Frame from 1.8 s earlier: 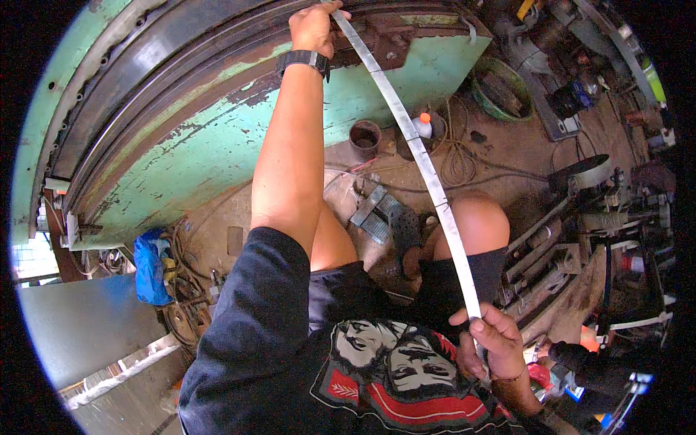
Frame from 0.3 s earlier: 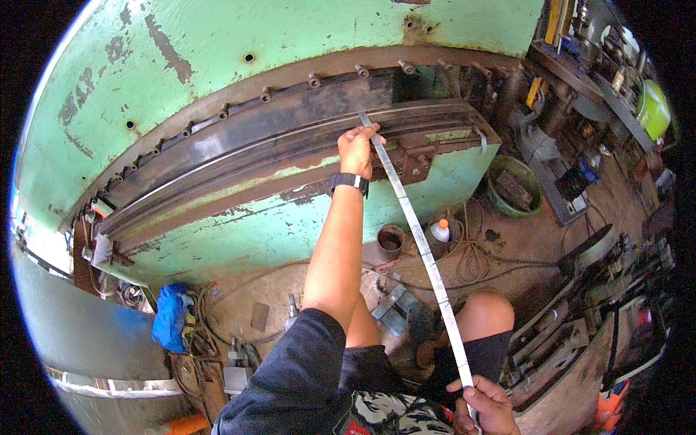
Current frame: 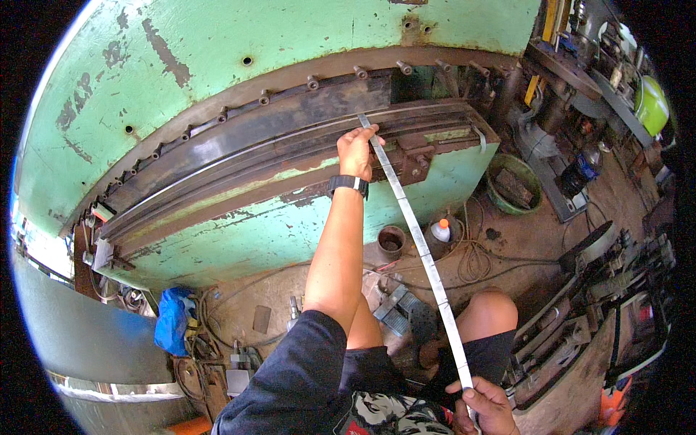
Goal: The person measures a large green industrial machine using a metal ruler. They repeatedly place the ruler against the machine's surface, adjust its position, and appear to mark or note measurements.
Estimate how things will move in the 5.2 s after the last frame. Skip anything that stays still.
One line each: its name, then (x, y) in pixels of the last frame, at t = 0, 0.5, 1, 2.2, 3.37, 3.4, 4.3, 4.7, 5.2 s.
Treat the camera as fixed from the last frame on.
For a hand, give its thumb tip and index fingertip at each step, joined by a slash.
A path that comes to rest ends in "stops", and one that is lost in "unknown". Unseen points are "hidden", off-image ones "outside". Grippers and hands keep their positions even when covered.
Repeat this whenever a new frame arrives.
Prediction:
long thin marked metal strip: (424, 251) (425, 252) (426, 252) (427, 253) (428, 256) (428, 257) (442, 250) (450, 246) (451, 242)
left hand: (371, 129)/(377, 127) (371, 129)/(378, 127) (371, 128)/(377, 126) (371, 127)/(377, 127) (372, 129)/(378, 129) (372, 130)/(378, 130) (351, 128)/(375, 135) (366, 140)/(383, 145) (368, 137)/(384, 141)
right hand: (467, 390)/(451, 388) (471, 390)/(455, 389) (472, 389)/(455, 389) (472, 389)/(455, 389) (472, 392)/(455, 391) (472, 393)/(455, 391) (483, 388)/(464, 387) (493, 389)/(473, 385) (498, 388)/(477, 385)

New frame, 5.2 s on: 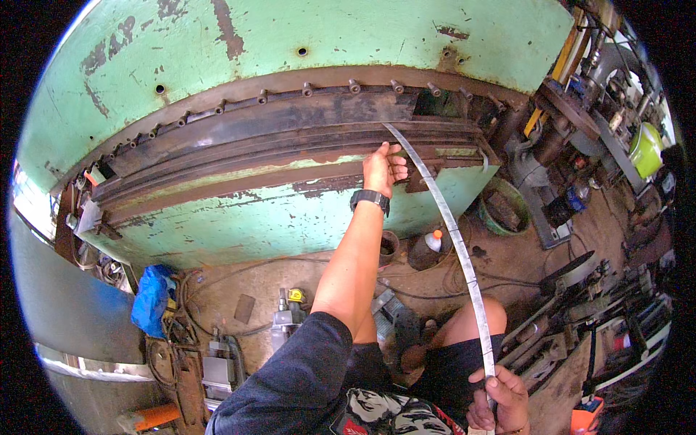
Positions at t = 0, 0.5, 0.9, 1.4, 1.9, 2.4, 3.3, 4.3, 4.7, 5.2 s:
long thin marked metal strip: (459, 244) (461, 243) (477, 238) (503, 265) (484, 247) (454, 255) (460, 250) (441, 252) (446, 249) (445, 248)
left hand: (385, 143)/(399, 149) (385, 143)/(399, 149) (385, 142)/(399, 147) (382, 133)/(396, 139) (395, 134)/(416, 137) (413, 143)/(422, 148) (439, 163)/(441, 157) (419, 156)/(417, 153) (416, 146)/(418, 146) (417, 149)/(417, 147)
right hand: (494, 376)/(473, 375) (495, 376)/(475, 374) (509, 368)/(487, 370) (525, 365)/(501, 367) (519, 373)/(498, 374) (483, 370)/(467, 371) (467, 368)/(461, 364) (463, 358)/(440, 357) stops

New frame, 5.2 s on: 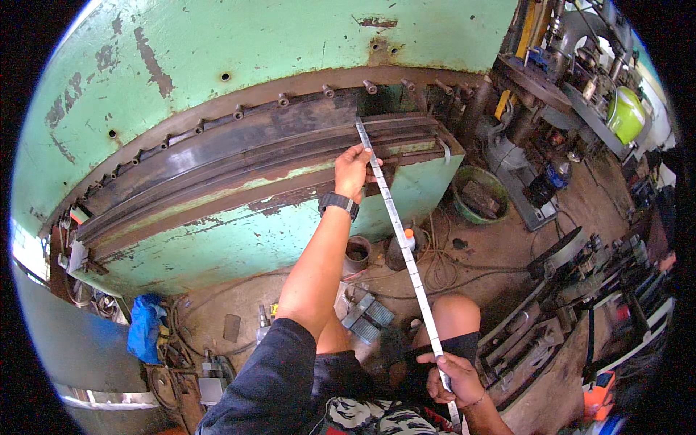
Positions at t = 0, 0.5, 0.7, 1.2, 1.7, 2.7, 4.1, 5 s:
long thin marked metal strip: (407, 250) (408, 252) (412, 253) (409, 254) (408, 254) (407, 255) (394, 255) (388, 249)
left hand: (370, 151)/(371, 148) (375, 157)/(376, 154) (379, 158)/(381, 156) (377, 160)/(380, 158) (377, 161)/(378, 157) (378, 162)/(380, 158) (359, 150)/(360, 147) (352, 147)/(355, 142)

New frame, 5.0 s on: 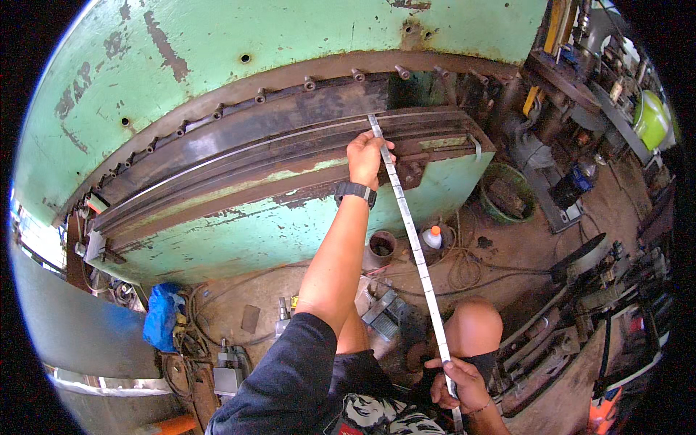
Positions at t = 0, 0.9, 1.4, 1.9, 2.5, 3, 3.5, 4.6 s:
long thin marked metal strip: (416, 248) (416, 247) (416, 250) (418, 254) (427, 256) (424, 255) (429, 264) (422, 257)
right hand: (450, 363)/(430, 366) (453, 365)/(432, 368) (450, 367)/(430, 369) (452, 370)/(430, 372) (459, 374)/(435, 376) stops

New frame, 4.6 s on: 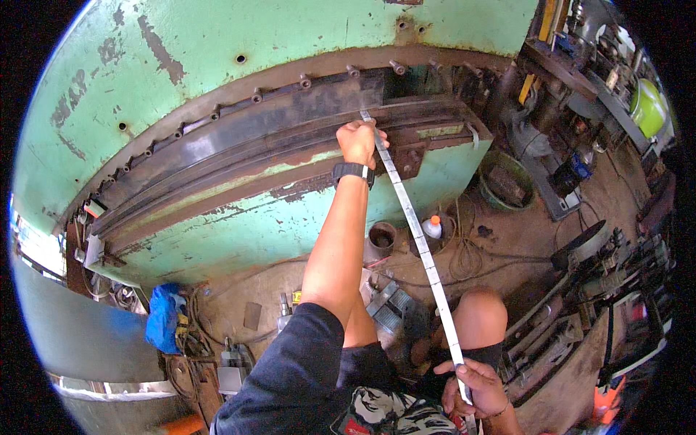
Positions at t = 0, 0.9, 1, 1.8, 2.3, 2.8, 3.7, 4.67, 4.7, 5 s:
long thin marked metal strip: (423, 247) (428, 245) (433, 246) (446, 238) (448, 237) (460, 231) (475, 236) (454, 239) (455, 240) (459, 236)
left hand: (374, 123)/(374, 125) (374, 117)/(375, 119) (373, 114)/(374, 116) (363, 138)/(379, 146) (363, 139)/(377, 146) (364, 138)/(378, 145) (374, 115)/(404, 118) (424, 145)/(435, 148) stops
right hand: (464, 366)/(439, 370) (465, 367)/(440, 369) (468, 367)/(442, 369) (485, 366)/(459, 371) (489, 367)/(462, 369) (502, 362)/(475, 366) (512, 359)/(483, 362) (487, 352)/(466, 358) (487, 352)/(466, 358) (486, 355)/(467, 364)

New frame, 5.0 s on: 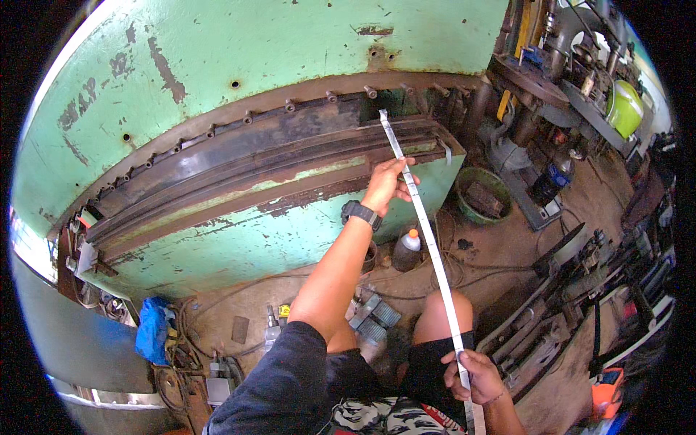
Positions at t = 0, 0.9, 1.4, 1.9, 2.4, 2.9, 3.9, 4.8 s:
long thin marked metal strip: (431, 241) (316, 266) (263, 294) (248, 304) (248, 332) (244, 336) (240, 335) (276, 278)
left hand: (401, 161)/(413, 163) (219, 171)/(234, 166) (154, 207)/(163, 210) (138, 224)/(150, 226) (126, 243)/(138, 234) (153, 245)/(141, 219) (133, 246)/(115, 227) (99, 386)/(94, 375)
right hand: (465, 353)/(447, 362) (428, 375)/(416, 373) (415, 376)/(404, 371) (405, 379)/(400, 368) (386, 354)/(380, 342) (130, 228)/(117, 213) (311, 382)/(307, 349) (213, 354)/(213, 350)

